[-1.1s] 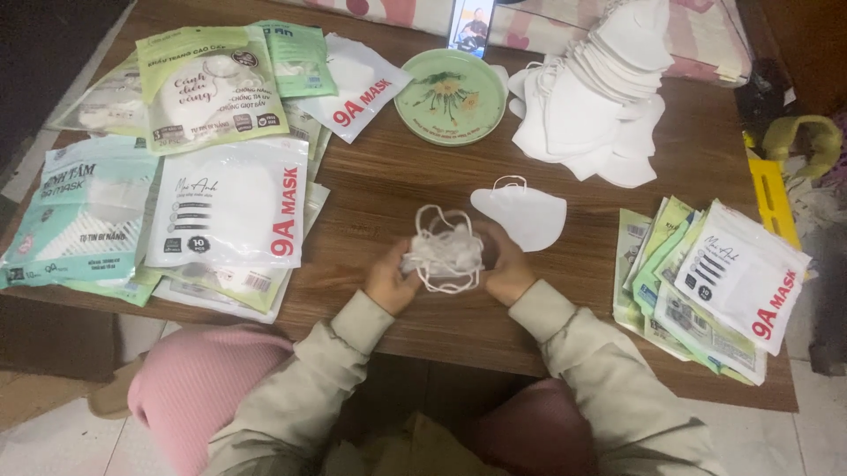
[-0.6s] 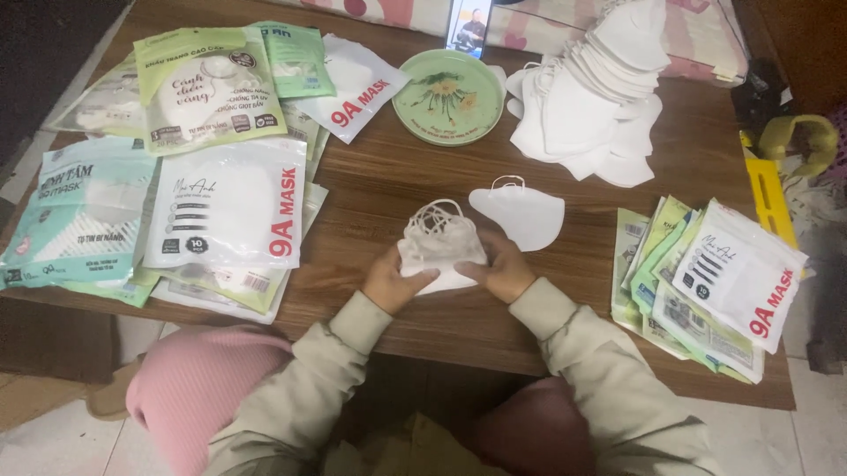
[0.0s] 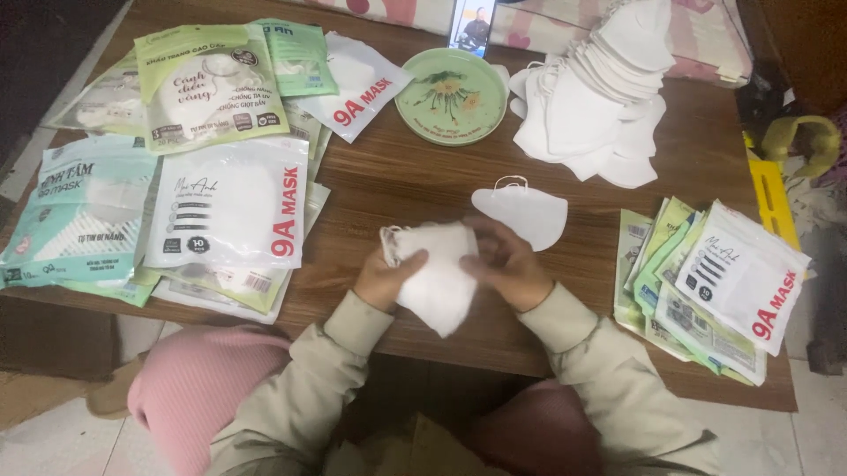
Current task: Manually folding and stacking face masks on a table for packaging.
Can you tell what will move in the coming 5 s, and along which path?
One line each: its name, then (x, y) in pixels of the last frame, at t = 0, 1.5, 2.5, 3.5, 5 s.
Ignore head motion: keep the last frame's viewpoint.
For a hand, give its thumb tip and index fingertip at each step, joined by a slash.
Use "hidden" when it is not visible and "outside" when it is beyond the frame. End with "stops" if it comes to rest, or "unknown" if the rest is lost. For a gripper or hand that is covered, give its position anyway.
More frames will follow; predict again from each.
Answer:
left hand: (440, 248)/(430, 233) (421, 246)/(432, 237) stops
right hand: (459, 261)/(464, 217) (466, 259)/(465, 241) (466, 256)/(463, 238) (471, 247)/(469, 215) (464, 257)/(461, 240)

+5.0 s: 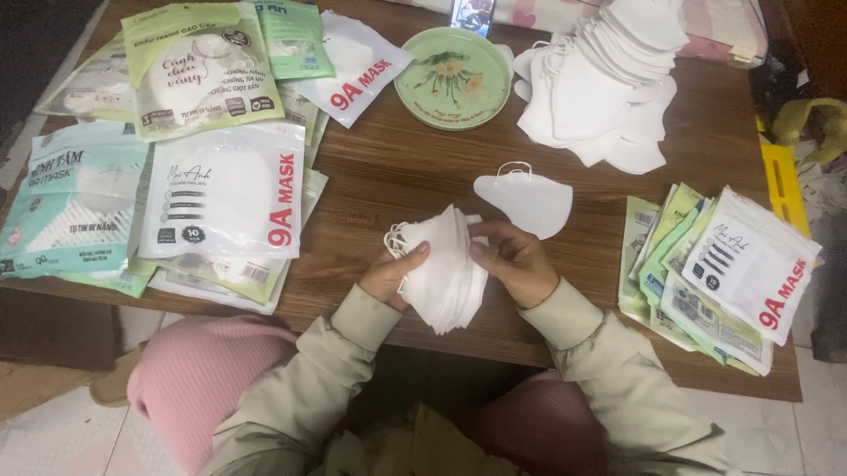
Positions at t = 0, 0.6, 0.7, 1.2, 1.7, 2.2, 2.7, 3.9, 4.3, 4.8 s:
stack of white face masks: (442, 267) (444, 269) (444, 268) (443, 268) (443, 267) (442, 265) (445, 281) (386, 249) (387, 253) (387, 255)
left hand: (428, 243)/(439, 232) (429, 243)/(439, 233) (428, 246)/(439, 235) (429, 244)/(439, 232) (430, 242)/(442, 230) (434, 244)/(443, 235) (458, 277)/(440, 229) (400, 283)/(388, 266) (393, 282)/(388, 282) (392, 282)/(389, 280)
right hand: (467, 249)/(464, 231) (471, 245)/(471, 211) (471, 244)/(472, 210) (463, 263)/(464, 224) (468, 253)/(464, 218) (461, 266)/(462, 222) (460, 283)/(457, 253) (570, 213)/(566, 202) (663, 260)/(711, 256) (662, 270)/(691, 241)

